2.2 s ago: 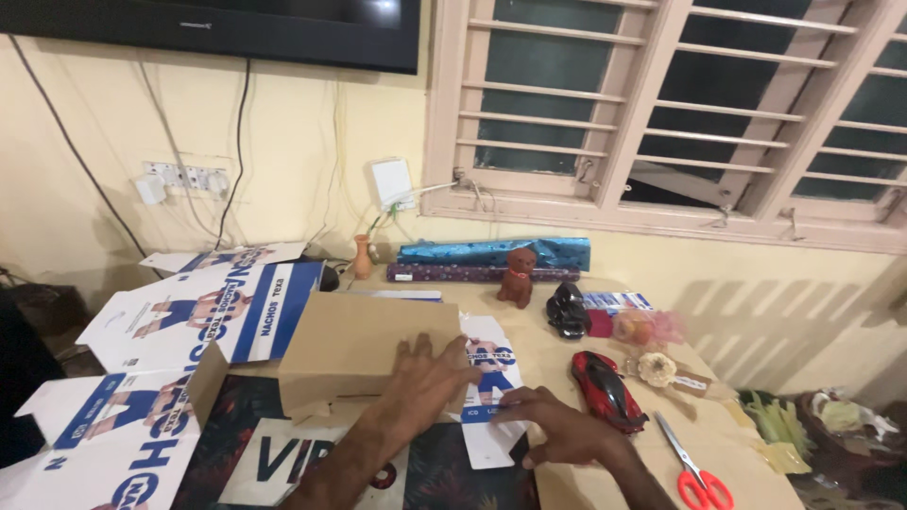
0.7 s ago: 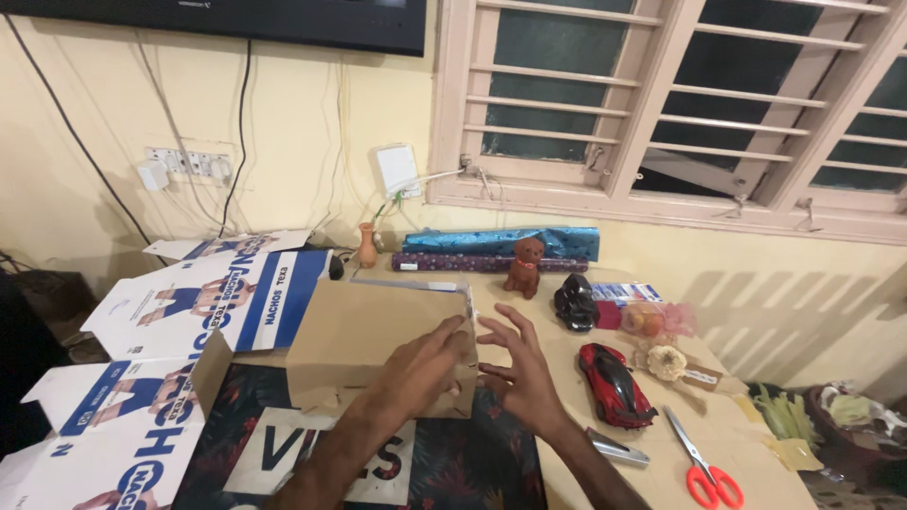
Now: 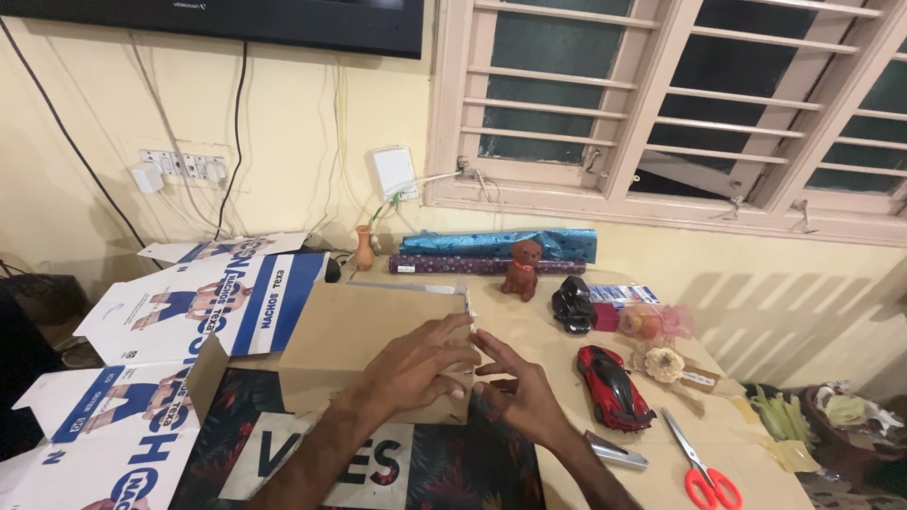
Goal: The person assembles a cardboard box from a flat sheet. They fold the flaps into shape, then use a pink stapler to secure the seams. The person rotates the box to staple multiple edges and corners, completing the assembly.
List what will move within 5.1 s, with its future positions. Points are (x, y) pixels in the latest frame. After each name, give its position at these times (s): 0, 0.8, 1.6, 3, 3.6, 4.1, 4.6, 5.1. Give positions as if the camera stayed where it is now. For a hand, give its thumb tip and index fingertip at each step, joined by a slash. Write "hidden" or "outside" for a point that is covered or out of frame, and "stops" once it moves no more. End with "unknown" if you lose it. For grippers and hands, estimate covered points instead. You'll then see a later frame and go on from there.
pink and silver stapler: (615, 452) (615, 452) (615, 452) (615, 452) (597, 451) (570, 433) (494, 383) (499, 383)
left hand: (460, 399)/(474, 361) (448, 367)/(469, 363) (459, 361)/(469, 356) (449, 375)/(475, 358) (455, 377)/(480, 346) stops
right hand: (479, 390)/(479, 329) (460, 398)/(473, 343) (457, 399)/(465, 357) (476, 392)/(474, 374) (600, 479)/(600, 446) (558, 434)/(562, 416) (489, 394)/(486, 371) (498, 390)/(499, 376)

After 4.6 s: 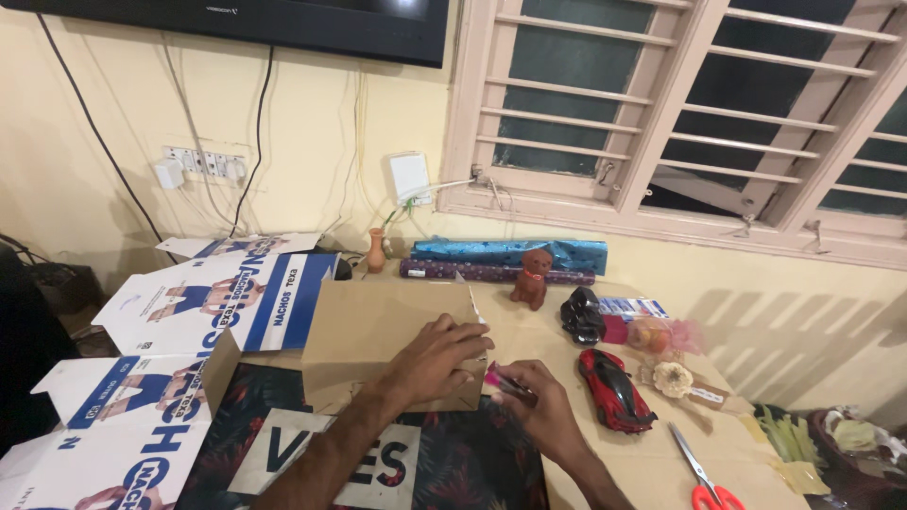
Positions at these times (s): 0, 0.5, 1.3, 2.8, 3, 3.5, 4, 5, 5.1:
pink and silver stapler: (507, 382) (512, 383) (538, 368) (503, 402) (502, 382) (500, 373) (496, 380) (491, 388) (486, 390)
left hand: (468, 381)/(490, 345) (468, 379)/(491, 343) (468, 380)/(490, 344) (468, 380)/(491, 345) (467, 378)/(490, 345) (472, 387)/(488, 348) (463, 381)/(489, 345) (463, 403)/(489, 346) (465, 392)/(489, 344)
right hand: (499, 395)/(497, 373) (508, 393)/(510, 378) (523, 368)/(533, 370) (511, 414)/(511, 407) (512, 391)/(508, 380) (512, 382)/(491, 361) (496, 394)/(489, 368) (486, 398)/(486, 373) (480, 399)/(481, 378)

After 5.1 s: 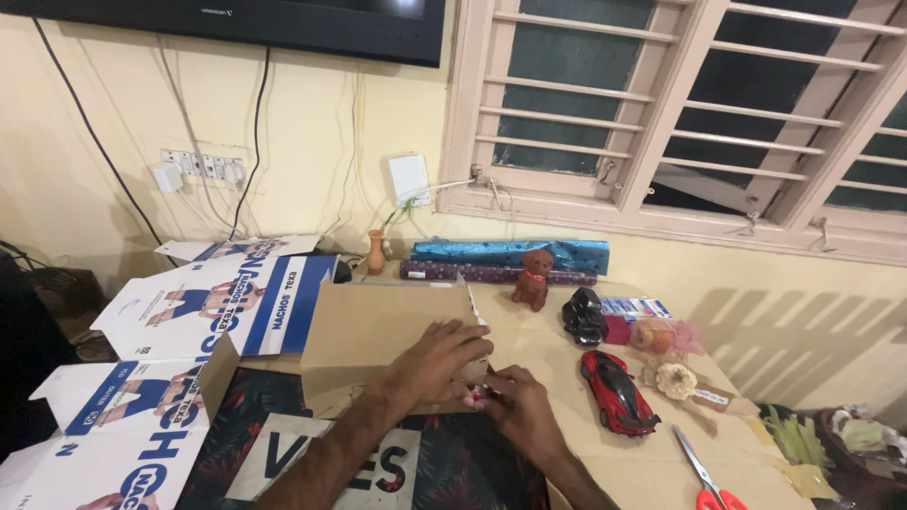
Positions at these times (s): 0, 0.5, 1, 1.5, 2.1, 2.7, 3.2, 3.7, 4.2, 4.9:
pink and silver stapler: (483, 395) (482, 392) (480, 387) (478, 384) (512, 381) (498, 388) (496, 393) (494, 394) (490, 396) (487, 392)
left hand: (464, 397)/(487, 348) (463, 394)/(486, 347) (460, 386)/(486, 345) (463, 380)/(486, 343) (468, 386)/(487, 344) (473, 381)/(484, 350) (479, 384)/(484, 348) (472, 384)/(485, 351) stops
right hand: (479, 404)/(480, 382) (481, 403)/(480, 388) (482, 397)/(483, 378) (479, 396)/(480, 377) (504, 397)/(502, 387) (486, 402)/(485, 383) stops

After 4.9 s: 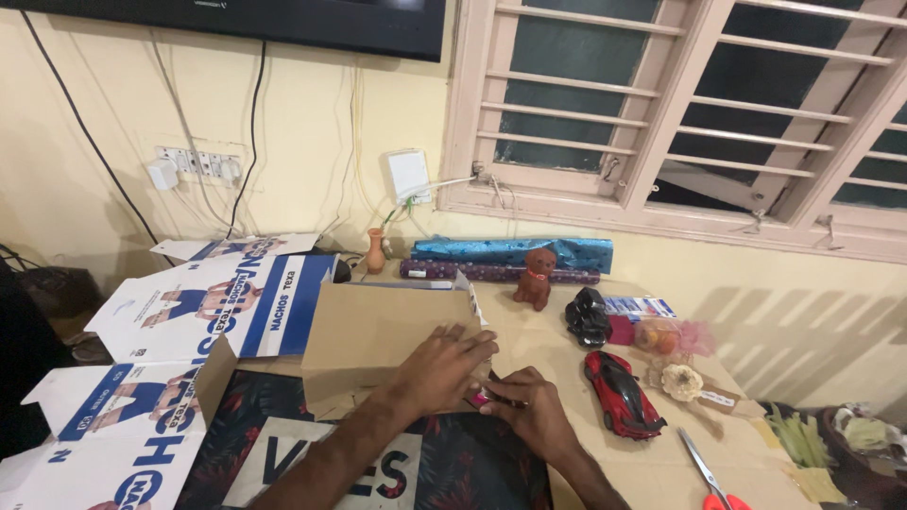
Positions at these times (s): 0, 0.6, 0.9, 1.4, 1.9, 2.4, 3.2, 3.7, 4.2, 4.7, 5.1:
pink and silver stapler: (489, 397) (493, 395) (491, 394) (494, 392) (487, 386) (508, 393) (517, 379) (513, 389) (500, 397) (491, 397) (490, 396)
left hand: (473, 384)/(492, 347) (471, 399)/(491, 350) (468, 401)/(490, 348) (469, 399)/(491, 345) (475, 391)/(492, 346) (470, 394)/(490, 332) (475, 383)/(495, 343) (477, 386)/(486, 369) (463, 379)/(477, 360) (460, 371)/(480, 339) (464, 367)/(480, 347)
right hand: (483, 412)/(483, 385) (487, 410)/(487, 384) (483, 411)/(485, 387) (481, 411)/(484, 390) (481, 399)/(479, 382) (501, 411)/(500, 393) (494, 386)/(499, 382) (489, 395)/(491, 390) (492, 398)/(485, 380) stops

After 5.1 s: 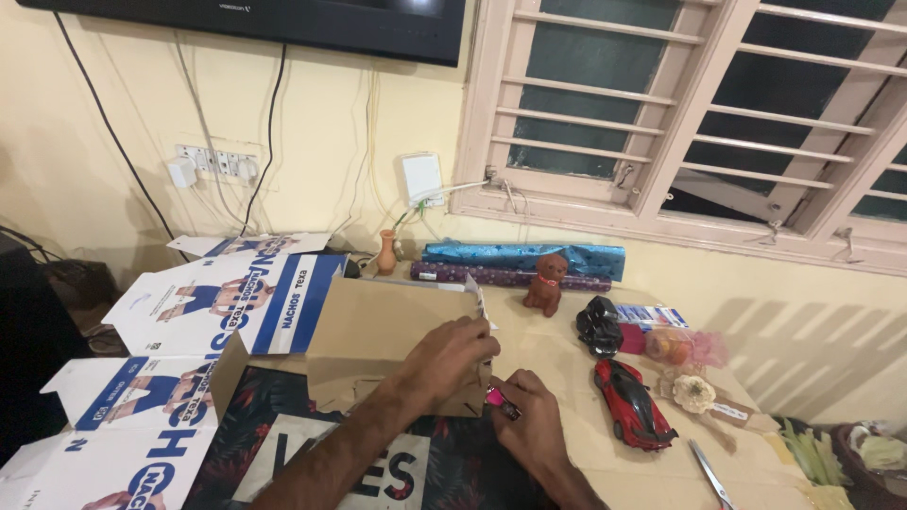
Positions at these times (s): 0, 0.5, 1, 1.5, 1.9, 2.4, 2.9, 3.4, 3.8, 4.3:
pink and silver stapler: (502, 401) (504, 397) (490, 437) (482, 425) (505, 396) (502, 384) stops
left hand: (477, 371)/(494, 351) (484, 376)/(490, 358) (483, 379)/(478, 362) (484, 380)/(492, 357) (476, 378)/(496, 363) (478, 366)/(491, 352) (486, 368)/(490, 364) (479, 365)/(487, 355) (484, 363)/(487, 356) (479, 376)/(484, 365)
right hand: (500, 408)/(492, 385) (483, 410)/(490, 371) (493, 395)/(495, 361) (483, 441)/(493, 421) (505, 405)/(507, 388) (494, 397)/(501, 376) (497, 395)/(498, 370) (490, 391)/(490, 369) stops

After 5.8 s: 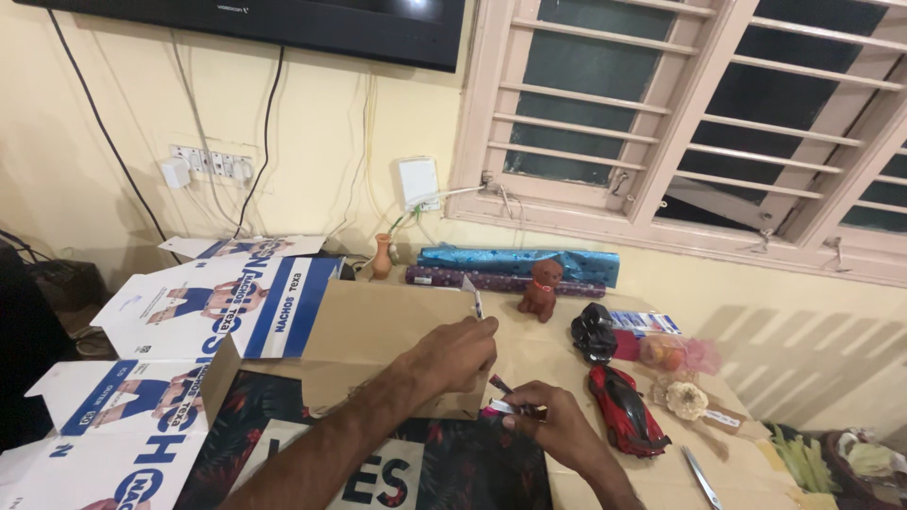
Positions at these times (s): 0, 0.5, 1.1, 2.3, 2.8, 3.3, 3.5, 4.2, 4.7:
left hand: (478, 370)/(478, 370) (480, 378)/(480, 370) (476, 388)/(476, 373) (483, 407)/(480, 375) (478, 392)/(481, 372) (474, 371)/(480, 360) (472, 380)/(478, 365) (485, 380)/(487, 370) (475, 384)/(480, 323)
right hand: (508, 423)/(506, 409) (514, 413)/(516, 398) (499, 412)/(492, 388) (482, 407)/(486, 382) (485, 402)/(487, 382) (504, 423)/(507, 403) (505, 420)/(510, 402) (503, 422)/(509, 405) (519, 435)/(521, 408)

